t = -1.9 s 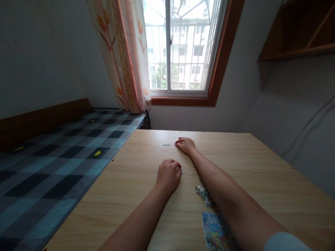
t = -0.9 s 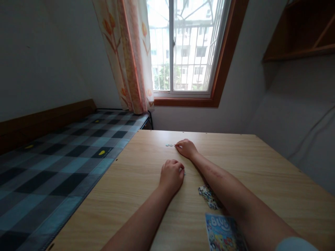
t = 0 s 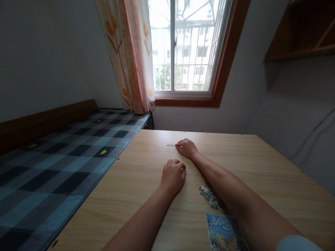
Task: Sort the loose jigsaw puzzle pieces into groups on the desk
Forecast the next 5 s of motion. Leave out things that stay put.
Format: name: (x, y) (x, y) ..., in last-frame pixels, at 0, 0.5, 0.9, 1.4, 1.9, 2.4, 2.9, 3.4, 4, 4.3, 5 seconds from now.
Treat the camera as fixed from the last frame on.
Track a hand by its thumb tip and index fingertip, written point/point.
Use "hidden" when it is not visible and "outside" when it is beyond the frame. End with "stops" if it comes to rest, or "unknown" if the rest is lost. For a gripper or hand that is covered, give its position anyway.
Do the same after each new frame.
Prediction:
small jigsaw piece: hidden hidden (185, 173) (185, 172) (178, 155) (180, 154) (181, 152) (181, 146) stops
left hand: (184, 170)/(186, 170) (184, 170)/(186, 170) (178, 162)/(182, 161) (181, 171)/(186, 170) (174, 163)/(174, 162) (169, 162)/(170, 159) (170, 161)/(171, 160) stops
right hand: (177, 146)/(175, 147) (178, 146)/(175, 147) (181, 145)/(178, 143) (183, 144)/(180, 139) (179, 155)/(176, 149) (181, 153)/(181, 149) (182, 151)/(182, 152) (181, 146)/(181, 147) stops

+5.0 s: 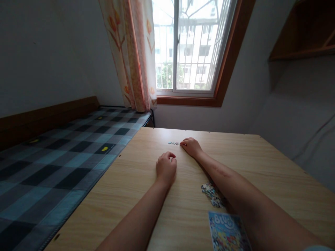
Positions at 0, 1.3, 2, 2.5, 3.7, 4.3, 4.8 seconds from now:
left hand: (172, 160)/(175, 158) (173, 160)/(175, 159) (173, 160)/(176, 160) (173, 160)/(176, 159) (173, 160)/(176, 159) (190, 170)/(194, 167) (203, 183)/(207, 172)
right hand: (181, 144)/(180, 146) (179, 145)/(177, 145) (179, 144)/(178, 144) (183, 142)/(181, 143) (185, 139)/(183, 136) (219, 154)/(214, 148) (227, 159)/(222, 155)

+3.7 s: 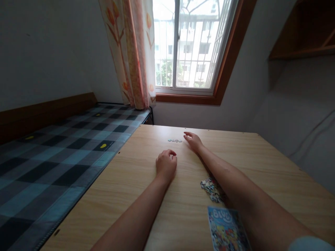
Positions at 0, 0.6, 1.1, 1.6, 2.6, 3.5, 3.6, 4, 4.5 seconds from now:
pale jigsaw piece: hidden hidden hidden hidden hidden (202, 181) (201, 177) (200, 170) (202, 170)
left hand: (173, 157)/(176, 156) (190, 167)/(194, 164) (203, 179)/(206, 169) (207, 185)/(210, 183) (195, 170)/(195, 174) (189, 169)/(192, 168) (187, 169)/(192, 168) (198, 180)/(198, 173) (202, 175)/(203, 177)
right hand: (184, 137)/(183, 134) (219, 151)/(213, 146) (226, 156)/(221, 153) (224, 159)/(220, 158) (223, 163)/(219, 163) (208, 188)/(200, 184) (208, 186)/(199, 181) (213, 168)/(204, 160) (233, 149)/(225, 150)

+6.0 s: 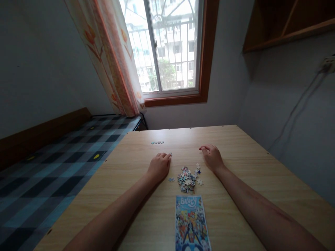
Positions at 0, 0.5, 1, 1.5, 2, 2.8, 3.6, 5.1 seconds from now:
pale jigsaw piece: (171, 155) (171, 152) (167, 143) stops
left hand: (170, 160)/(171, 157) (174, 161)/(171, 156) (169, 148)/(167, 144) (168, 148)/(166, 144) (167, 148)/(166, 144) (167, 147)/(165, 144) (168, 147)/(165, 144) (171, 151)/(167, 156)
right hand: (203, 147)/(200, 150) (203, 148)/(199, 151) (202, 148)/(199, 152) (201, 149)/(198, 152) (200, 149)/(198, 153) (200, 149)/(198, 153) (200, 149)/(198, 153) (194, 155)/(192, 156)

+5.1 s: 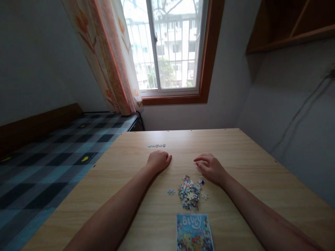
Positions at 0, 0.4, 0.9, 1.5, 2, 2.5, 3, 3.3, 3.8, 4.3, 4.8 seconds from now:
dark blue jigsaw piece: hidden (188, 177) (187, 177) (187, 170) (183, 167) (165, 161) (148, 151) stops
left hand: (171, 156)/(166, 161) (184, 174)/(174, 175) (185, 177)/(174, 175) (183, 171)/(178, 171) (181, 168)/(184, 168) (163, 160)/(163, 160) (146, 150)/(146, 151) stops
right hand: (198, 163)/(195, 163) (195, 173)/(190, 173) (197, 175)/(187, 175) (199, 167)/(193, 167) (201, 164)/(196, 166) stops

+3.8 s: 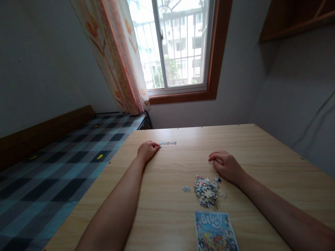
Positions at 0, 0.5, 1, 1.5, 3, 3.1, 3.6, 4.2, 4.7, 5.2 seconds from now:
bluish jigsaw piece: hidden hidden hidden hidden hidden hidden (197, 182) (201, 170) (206, 171) (206, 171)
right hand: (215, 161)/(210, 163) (216, 161)/(210, 163) (216, 161)/(210, 163) (216, 161)/(210, 164) (209, 184)/(203, 186) (205, 181)/(199, 183) (199, 184)/(198, 184) (202, 170)/(205, 174) (211, 159)/(209, 159) (211, 159)/(207, 160)

